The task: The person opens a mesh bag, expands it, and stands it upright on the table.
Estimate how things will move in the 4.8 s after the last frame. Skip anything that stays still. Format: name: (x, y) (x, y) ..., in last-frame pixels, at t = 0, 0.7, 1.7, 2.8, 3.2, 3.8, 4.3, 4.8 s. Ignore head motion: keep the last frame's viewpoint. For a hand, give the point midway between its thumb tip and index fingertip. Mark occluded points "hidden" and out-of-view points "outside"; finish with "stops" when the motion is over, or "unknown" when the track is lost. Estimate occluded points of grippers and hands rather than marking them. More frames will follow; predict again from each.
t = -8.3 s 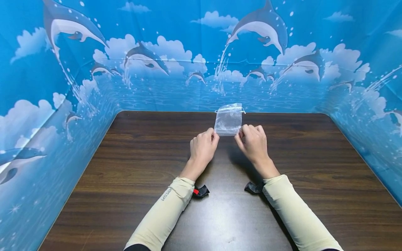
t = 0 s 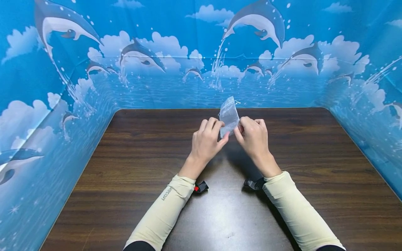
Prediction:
white mesh drawstring bag: (229, 116) (231, 116) (224, 115) (222, 119) (215, 127) (218, 130) (223, 139) (225, 139)
left hand: (221, 129) (215, 129) (205, 126) (200, 112) (198, 118) (206, 123) (217, 132) (213, 143)
right hand: (236, 128) (237, 125) (234, 130) (237, 130) (230, 135) (229, 133) (227, 139) (226, 141)

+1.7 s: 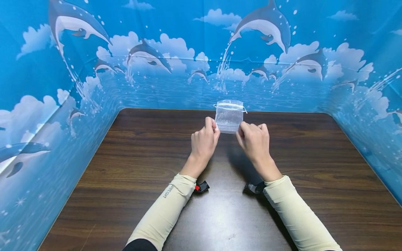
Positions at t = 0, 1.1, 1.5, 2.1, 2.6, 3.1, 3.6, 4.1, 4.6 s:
white mesh drawstring bag: (229, 116) (226, 121) (219, 128) (222, 131) (227, 140) (229, 141) (225, 139) stops
left hand: (209, 127) (205, 112) (203, 118) (211, 124) (221, 134) (217, 144) (218, 138) (217, 138) (218, 134)
right hand: (238, 131) (242, 131) (235, 137) (234, 135) (231, 140) (230, 143) (230, 140) (231, 141) (232, 138)

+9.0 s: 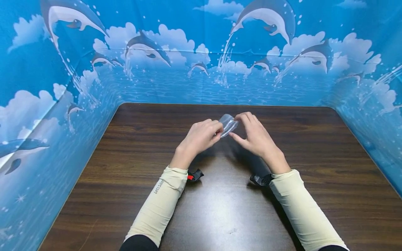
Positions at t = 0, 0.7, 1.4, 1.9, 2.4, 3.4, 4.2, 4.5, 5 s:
white mesh drawstring bag: (227, 125) (233, 118) (241, 111) (239, 113) (234, 107) (233, 101) (232, 116) (223, 124) (220, 123)
left hand: (217, 133) (213, 129) (227, 130) (228, 129) (212, 112) (219, 117) (209, 106) (205, 110) (206, 116)
right hand: (226, 129) (241, 119) (246, 113) (246, 113) unknown

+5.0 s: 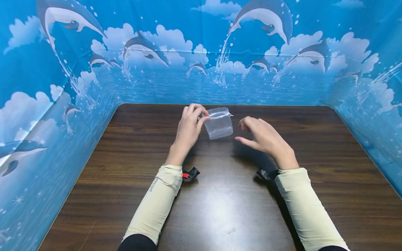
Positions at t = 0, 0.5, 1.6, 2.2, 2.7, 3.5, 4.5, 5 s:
white mesh drawstring bag: (219, 123) (223, 132) (224, 134) (220, 143) (222, 138) (222, 137) (219, 111) (223, 115)
left hand: (204, 117) (214, 125) (217, 134) (214, 142) (214, 140) (214, 132) (203, 115) (204, 116)
right hand: (234, 134) (227, 133) (227, 136) (224, 144) (226, 141) (228, 137) (239, 115) (234, 119)

